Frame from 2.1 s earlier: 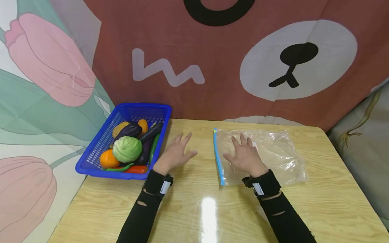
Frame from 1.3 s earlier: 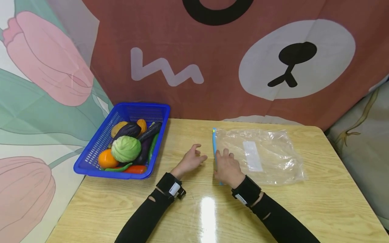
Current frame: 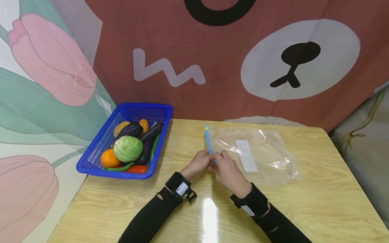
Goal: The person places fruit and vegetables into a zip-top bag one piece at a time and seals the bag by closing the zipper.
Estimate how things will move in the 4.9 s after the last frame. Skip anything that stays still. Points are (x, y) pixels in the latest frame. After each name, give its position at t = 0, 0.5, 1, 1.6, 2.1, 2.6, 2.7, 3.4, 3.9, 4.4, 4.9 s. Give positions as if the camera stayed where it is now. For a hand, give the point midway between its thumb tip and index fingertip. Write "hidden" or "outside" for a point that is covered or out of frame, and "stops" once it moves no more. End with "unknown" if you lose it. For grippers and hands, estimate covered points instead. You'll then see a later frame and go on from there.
clear zip-top bag with blue zipper: (252, 156) (250, 153) (247, 151) (239, 145) (225, 148) (218, 155) stops
left hand: (217, 157) (216, 155) (207, 153) (202, 147) (196, 145) (190, 146) (189, 145) (199, 138) (168, 133) (159, 129) (156, 125)
right hand: (217, 164) (218, 160) (224, 154) (229, 142) (232, 141) (235, 145) (236, 145) (226, 143) stops

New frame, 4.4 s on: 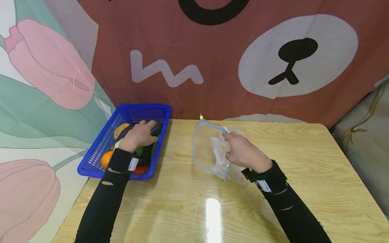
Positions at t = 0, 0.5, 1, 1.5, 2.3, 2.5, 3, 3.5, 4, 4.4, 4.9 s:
slim black eggplant: (156, 130) (156, 130) (158, 128) (157, 126) (155, 110) (155, 110) (169, 118) (202, 136) (210, 138) (232, 171) (232, 171)
left hand: (158, 130) (155, 126) (157, 130) (156, 130) (156, 112) (157, 110) (173, 117) (206, 136) (215, 140) (216, 139) (197, 124)

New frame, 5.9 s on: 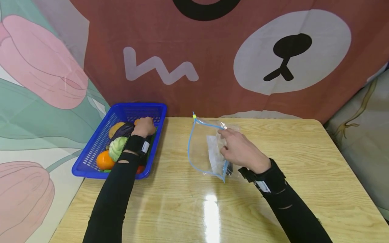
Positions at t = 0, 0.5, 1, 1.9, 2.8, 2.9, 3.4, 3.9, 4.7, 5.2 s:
long purple eggplant with green stem: hidden hidden (150, 128) (148, 114) (154, 111) (157, 110) (199, 132) (205, 142) (217, 161) (217, 161)
left hand: (153, 127) (153, 126) (151, 130) (148, 114) (150, 101) (152, 100) (196, 125) (210, 140) (209, 135) (171, 114)

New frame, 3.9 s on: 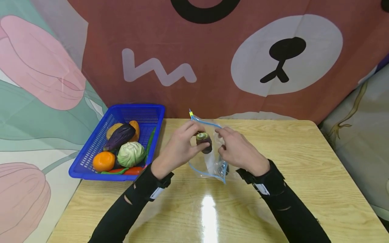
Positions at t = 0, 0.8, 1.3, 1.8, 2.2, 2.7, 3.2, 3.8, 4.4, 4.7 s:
long purple eggplant with green stem: (204, 142) (216, 161) stops
green cucumber: (150, 144) (150, 144) (150, 144) (150, 144) (151, 140) (152, 136) (153, 133) (151, 122) (145, 110) (154, 105)
left hand: (209, 140) (208, 135) (170, 114) (152, 124) (152, 132) (155, 137) (153, 135) (151, 126) (146, 105) (155, 102)

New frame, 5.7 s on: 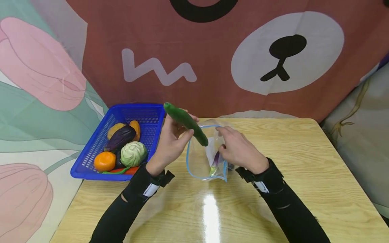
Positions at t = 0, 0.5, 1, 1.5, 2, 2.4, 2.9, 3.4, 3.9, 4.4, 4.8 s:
clear zip-top bag with blue zipper: (210, 150) (210, 150) (209, 151) (208, 150) (208, 149) (207, 149) (209, 149) (209, 149) (207, 145) stops
green cucumber: (187, 124) (206, 140) (211, 149) (211, 142) (211, 156) stops
fat dark purple eggplant: (121, 138) (121, 138) (121, 138) (121, 138) (121, 138) (121, 138) (124, 135) (126, 134) (125, 136) (125, 129) (133, 116)
left hand: (193, 120) (210, 138) (212, 142) (208, 144) (210, 143) (178, 122) (141, 125) (129, 135) (122, 141) (122, 131) (133, 117)

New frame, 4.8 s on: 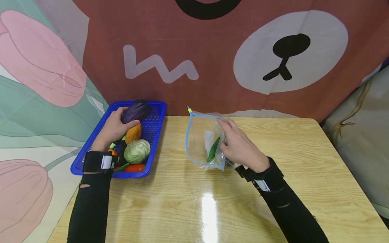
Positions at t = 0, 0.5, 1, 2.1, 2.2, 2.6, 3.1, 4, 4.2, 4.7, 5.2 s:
fat dark purple eggplant: (135, 113) (163, 116) (186, 127) (209, 133) (212, 135) (215, 139) stops
left hand: (135, 115) (161, 119) (182, 128) (207, 136) (208, 136) (210, 130) (210, 134) (152, 140) (148, 144) (146, 148) (146, 151)

